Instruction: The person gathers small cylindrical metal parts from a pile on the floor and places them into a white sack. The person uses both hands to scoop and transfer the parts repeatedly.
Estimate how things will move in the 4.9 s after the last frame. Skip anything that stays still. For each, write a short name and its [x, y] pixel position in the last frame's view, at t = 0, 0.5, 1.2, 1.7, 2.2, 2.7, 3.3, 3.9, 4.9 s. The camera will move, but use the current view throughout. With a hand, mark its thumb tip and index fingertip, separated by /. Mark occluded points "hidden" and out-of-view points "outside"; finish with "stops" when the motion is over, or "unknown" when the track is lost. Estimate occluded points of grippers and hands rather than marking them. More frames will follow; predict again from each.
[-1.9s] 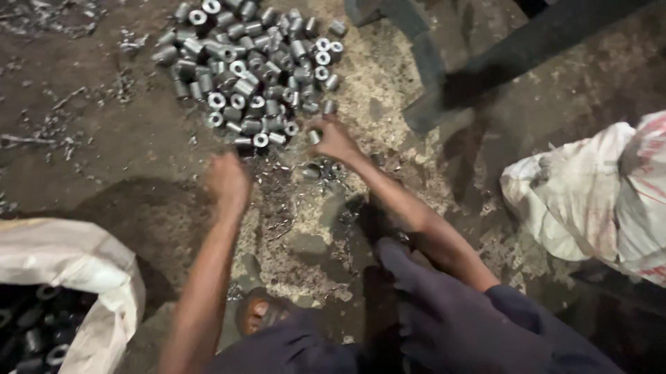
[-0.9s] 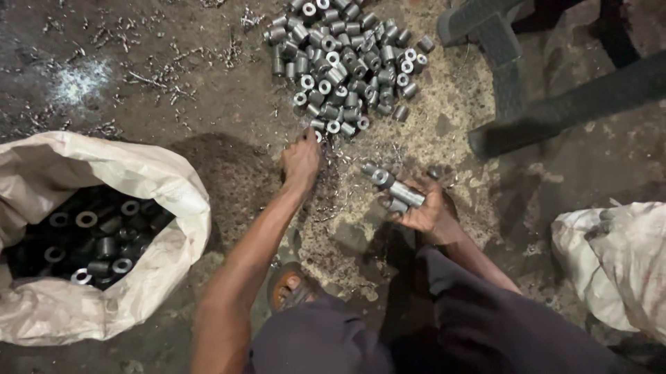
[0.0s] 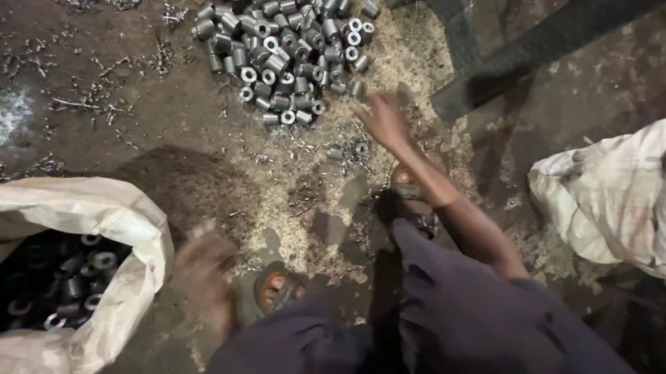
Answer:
handful of metal cylinders: [273, 118] [273, 118] [267, 124] [261, 165] outside hidden hidden hidden hidden
handful of metal cylinders: hidden hidden [320, 111] [317, 100] [111, 221] hidden hidden hidden hidden
handful of metal cylinders: hidden hidden hidden hidden hidden [254, 98] [263, 92] [252, 113] [254, 248]
handful of metal cylinders: hidden hidden hidden hidden hidden hidden [314, 96] [306, 131] [326, 132]
left hand: [212, 229]/[197, 223] [337, 151]/[345, 124] [283, 116]/[260, 119] [251, 157]/[265, 163] outside [234, 158]/[195, 146] [285, 102]/[257, 63] [258, 114]/[253, 100] [241, 233]/[242, 227]
right hand: [350, 106]/[358, 96] [368, 136]/[377, 126] [314, 125]/[326, 105] [306, 116]/[312, 95] [87, 204]/[104, 180] [274, 93]/[283, 31] [284, 110]/[302, 82] [299, 155]/[303, 103] [322, 149]/[317, 124]

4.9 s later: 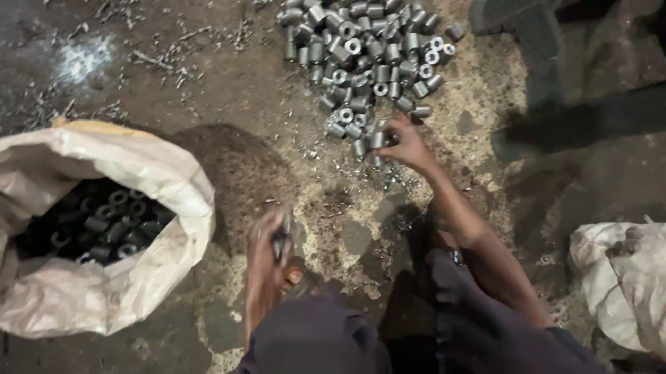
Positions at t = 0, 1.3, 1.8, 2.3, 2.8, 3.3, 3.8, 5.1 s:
handful of metal cylinders: hidden [339, 123] [325, 114] [327, 97] [259, 219] [49, 293] hidden hidden
handful of metal cylinders: hidden [413, 98] [408, 117] [408, 119] [421, 132] hidden hidden hidden
handful of metal cylinders: hidden hidden hidden hidden hidden hidden [337, 142] [319, 220]
handful of metal cylinders: hidden hidden hidden hidden hidden hidden [363, 80] [364, 112]
left hand: [274, 220]/[275, 213] [329, 142]/[343, 115] [337, 92]/[333, 99] [352, 100]/[335, 71] [265, 204]/[261, 195] [51, 270]/[51, 269] [346, 150]/[328, 128] [305, 204]/[313, 196]
right hand: [371, 156]/[372, 131] [400, 114]/[415, 65] [407, 135]/[405, 103] [410, 127]/[399, 107] [429, 108]/[415, 111] [226, 121]/[227, 98] [340, 117]/[352, 68] [358, 126]/[349, 104]

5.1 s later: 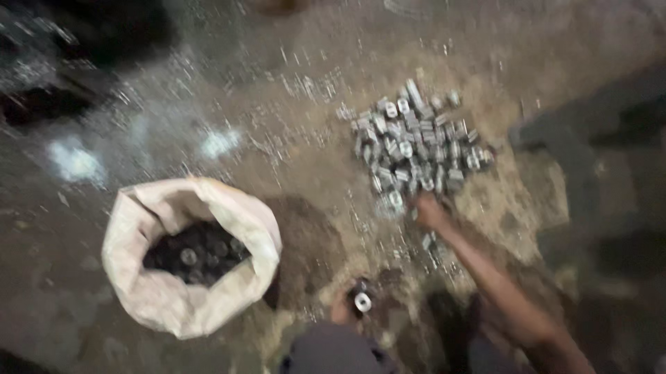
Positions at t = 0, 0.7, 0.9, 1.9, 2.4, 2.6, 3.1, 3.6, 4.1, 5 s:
handful of metal cylinders: [361, 298] [157, 277] hidden hidden hidden hidden hidden hidden hidden hidden
handful of metal cylinders: [415, 208] [205, 268] [205, 268] hidden hidden hidden hidden hidden hidden hidden
handful of metal cylinders: hidden hidden [444, 229] [444, 229] [444, 229] [444, 229] [444, 229] [445, 206] [437, 232] hidden
handful of metal cylinders: hidden hidden hidden hidden hidden hidden [397, 200] [395, 197] [387, 184] hidden
left hand: [351, 279]/[359, 274] [155, 305]/[136, 293] [191, 318]/[167, 310] [260, 255]/[257, 252] [250, 253]/[247, 253] [230, 247]/[226, 246] [279, 265]/[280, 261] [410, 225]/[404, 195] [404, 181]/[409, 158] [402, 223]/[398, 203]
right hand: [407, 218]/[401, 198] [316, 215]/[312, 202] [427, 258]/[438, 260] [403, 298]/[395, 267] [453, 275]/[436, 247] unknown

